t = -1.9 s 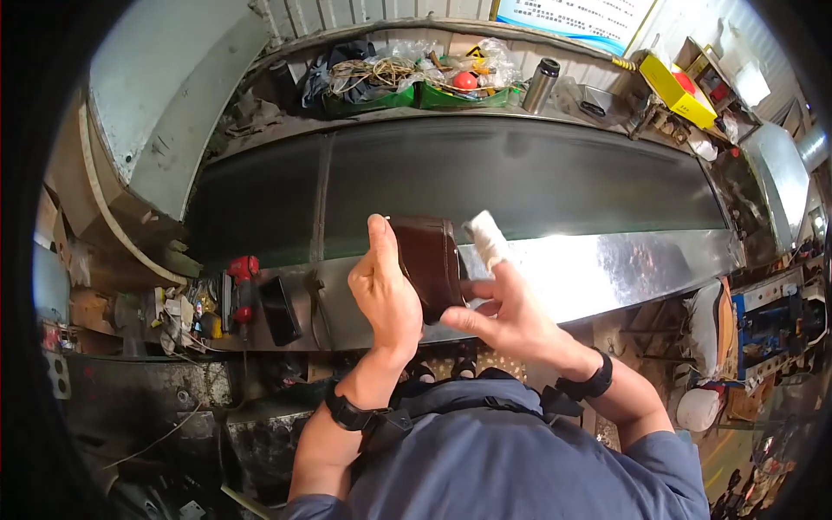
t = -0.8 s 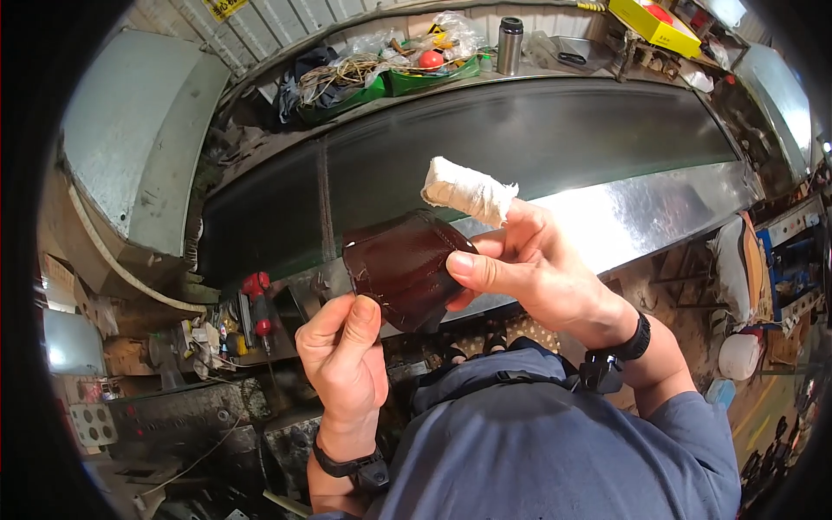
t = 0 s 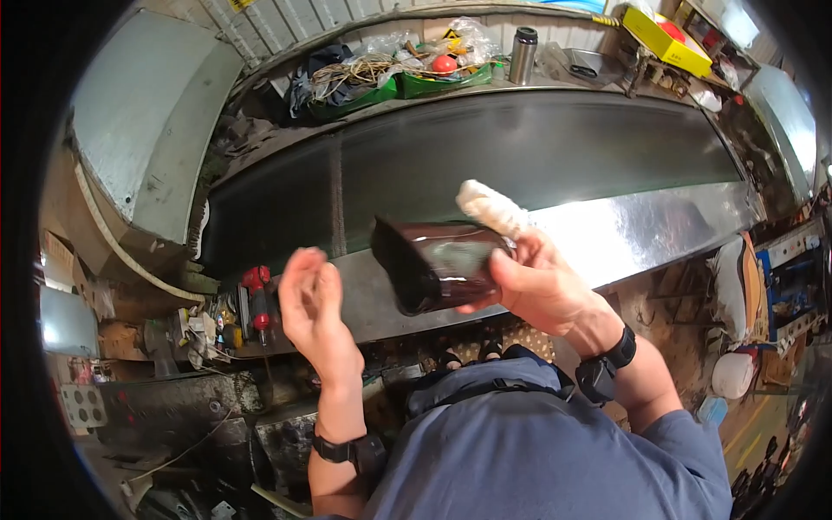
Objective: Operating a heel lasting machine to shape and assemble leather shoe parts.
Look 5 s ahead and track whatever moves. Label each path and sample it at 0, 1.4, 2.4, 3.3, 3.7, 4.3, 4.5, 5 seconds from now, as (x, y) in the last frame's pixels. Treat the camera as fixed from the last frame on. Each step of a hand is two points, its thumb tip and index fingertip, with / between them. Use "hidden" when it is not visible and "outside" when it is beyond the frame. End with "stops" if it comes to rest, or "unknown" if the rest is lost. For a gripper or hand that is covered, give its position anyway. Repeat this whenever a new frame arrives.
burgundy leather shoe upper: (439, 265) (379, 249) (393, 166) (389, 144) (381, 137) (484, 184) (503, 200) (466, 299)
green shoe last with white insole: hidden (209, 224) (209, 224) (209, 224) (221, 229) (400, 246) (461, 268) (444, 246)
left hand: (327, 268)/(312, 249) (308, 231)/(317, 223) (241, 236)/(228, 235) (221, 246)/(202, 253) (236, 243)/(224, 244) (409, 281)/(419, 262) (488, 328)/(501, 320) (435, 250)/(444, 257)
right hand: (487, 261)/(461, 198) (526, 263)/(470, 236) (474, 164)/(456, 180) (450, 136)/(445, 132) (459, 137)/(452, 130) (593, 225)/(567, 200) (602, 232)/(585, 208) (514, 370)/(496, 353)

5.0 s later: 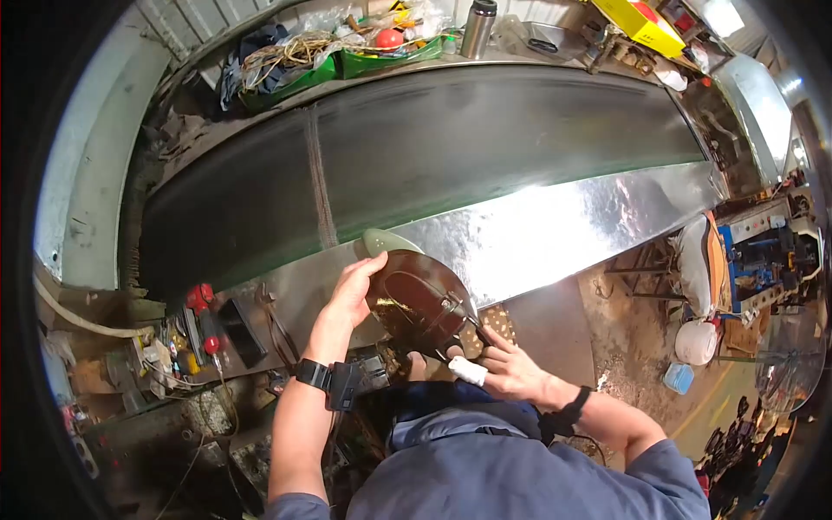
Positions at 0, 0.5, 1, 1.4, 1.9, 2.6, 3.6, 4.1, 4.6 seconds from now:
burgundy leather shoe upper: (422, 305) (423, 291) (424, 298) (356, 395) outside outside outside stops
green shoe last with white insole: (394, 247) (454, 318) (454, 328) (415, 426) outside outside stops
left hand: (384, 252)/(394, 258) (375, 245)/(372, 255) (389, 258)/(377, 265) (282, 360)/(279, 372) outside outside outside outside outside
right hand: (481, 377)/(462, 362) (454, 351)/(460, 298) (461, 357)/(464, 301) (358, 380)/(358, 357) outside outside outside outside outside

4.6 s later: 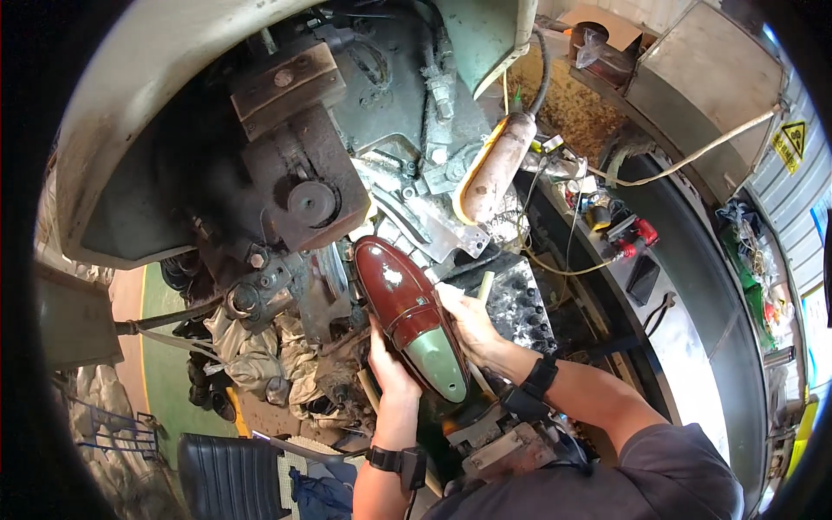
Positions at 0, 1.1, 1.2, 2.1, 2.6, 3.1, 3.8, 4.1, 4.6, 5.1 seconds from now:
left hand: (370, 319)/(393, 302) (372, 321)/(391, 313) (372, 320)/(391, 313) (373, 321)/(391, 319) (373, 321)/(389, 318) (371, 321)/(391, 312) (377, 338)/(405, 315) (376, 335)/(410, 312) (372, 319)/(403, 298) (390, 400)/(362, 390)
right hand: (438, 294)/(426, 288) (443, 300)/(431, 297) (442, 299)/(431, 296) (441, 296)/(431, 296) (442, 292)/(434, 291) (443, 292)/(432, 291) (446, 297)/(414, 314) (447, 302)/(419, 325) (448, 292)/(414, 317) (493, 345)/(508, 334)

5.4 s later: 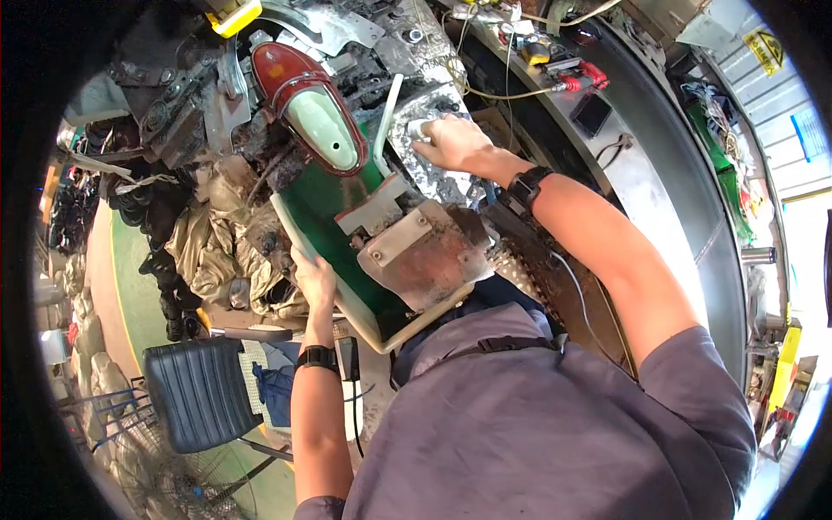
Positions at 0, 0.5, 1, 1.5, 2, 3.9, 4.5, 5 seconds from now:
green shoe last with white insole: (322, 126) (322, 126) (322, 126) (322, 126) (322, 126) (322, 126) (322, 126) (305, 123)
left hand: (316, 257)/(294, 243) (307, 224)/(277, 222) (307, 235)/(275, 218) (307, 241)/(281, 223) (307, 242)/(284, 223) (335, 194)/(330, 192) (273, 249)/(293, 250) (264, 211)/(281, 213)
right hand: (415, 148)/(429, 141) (417, 150)/(428, 143) (415, 142)/(428, 140) (415, 129)/(424, 125) (409, 127)/(426, 127) (407, 120)/(417, 120) (403, 116)/(425, 120) (328, 168)/(339, 97)

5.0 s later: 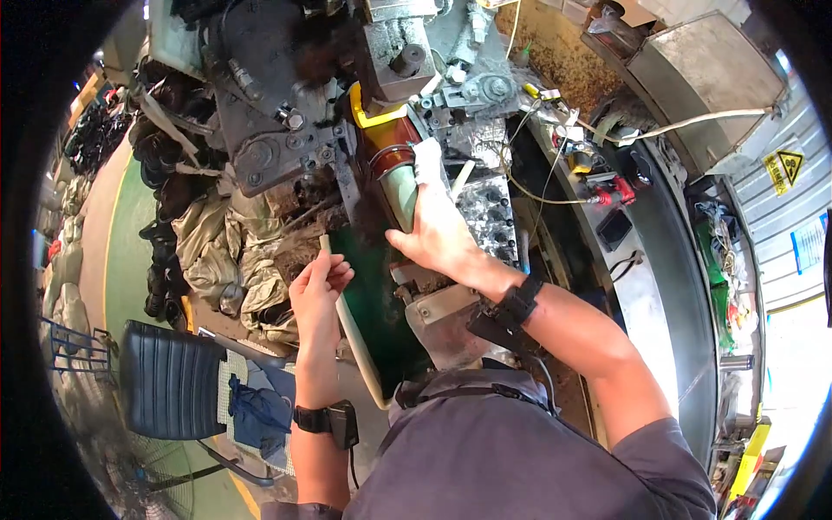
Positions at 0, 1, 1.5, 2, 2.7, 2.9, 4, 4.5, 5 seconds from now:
burgundy leather shoe upper: (393, 156) (570, 308) (610, 352) (612, 340) (660, 497) stops
green shoe last with white insole: (400, 192) (581, 380) (618, 315) (623, 343) (661, 497) stops
left hand: (320, 251)/(335, 258) (618, 270)/(598, 238) (646, 317)/(652, 318) (637, 298)/(631, 305) (676, 261)/(677, 251) (697, 297)/(697, 285) (675, 354)/(679, 348) (642, 433)/(640, 433) (667, 467)/(636, 477)
right hand: (395, 234)/(423, 170) (574, 397)/(630, 341) (668, 385)/(690, 347) (673, 364)/(679, 353) (653, 404)/(654, 404) (667, 368)/(672, 371) (589, 472)/(583, 474) (569, 501)/(565, 494) outside

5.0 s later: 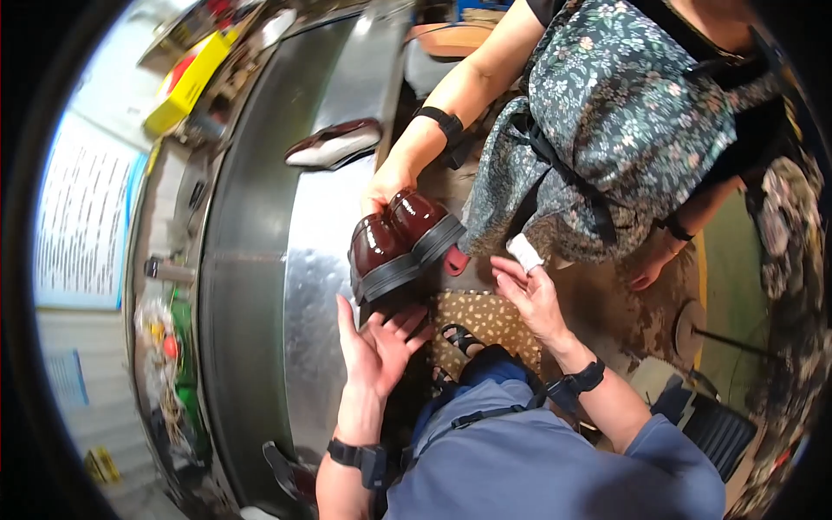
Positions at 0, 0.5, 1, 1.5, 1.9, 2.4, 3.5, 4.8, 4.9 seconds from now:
pair of burgundy shoes with black soles: (400, 243) (352, 277) (296, 381) (276, 421) (275, 439) (268, 442) (269, 442) (268, 400) (273, 389)
left hand: (342, 301)/(397, 294) (298, 311)/(322, 276) (251, 436)/(259, 392) (256, 476)/(251, 433) (258, 495)/(255, 451) (254, 504)/(246, 452) (255, 504)/(248, 456) (239, 454)/(241, 412) (238, 444)/(245, 402)
right hand: (501, 279)/(507, 250) (373, 279)/(382, 223) (317, 415)/(306, 317) (312, 458)/(261, 366) (318, 481)/(257, 395) (320, 474)/(253, 388) (286, 450)/(255, 368) (286, 373)/(275, 339) (291, 356)/(287, 325)

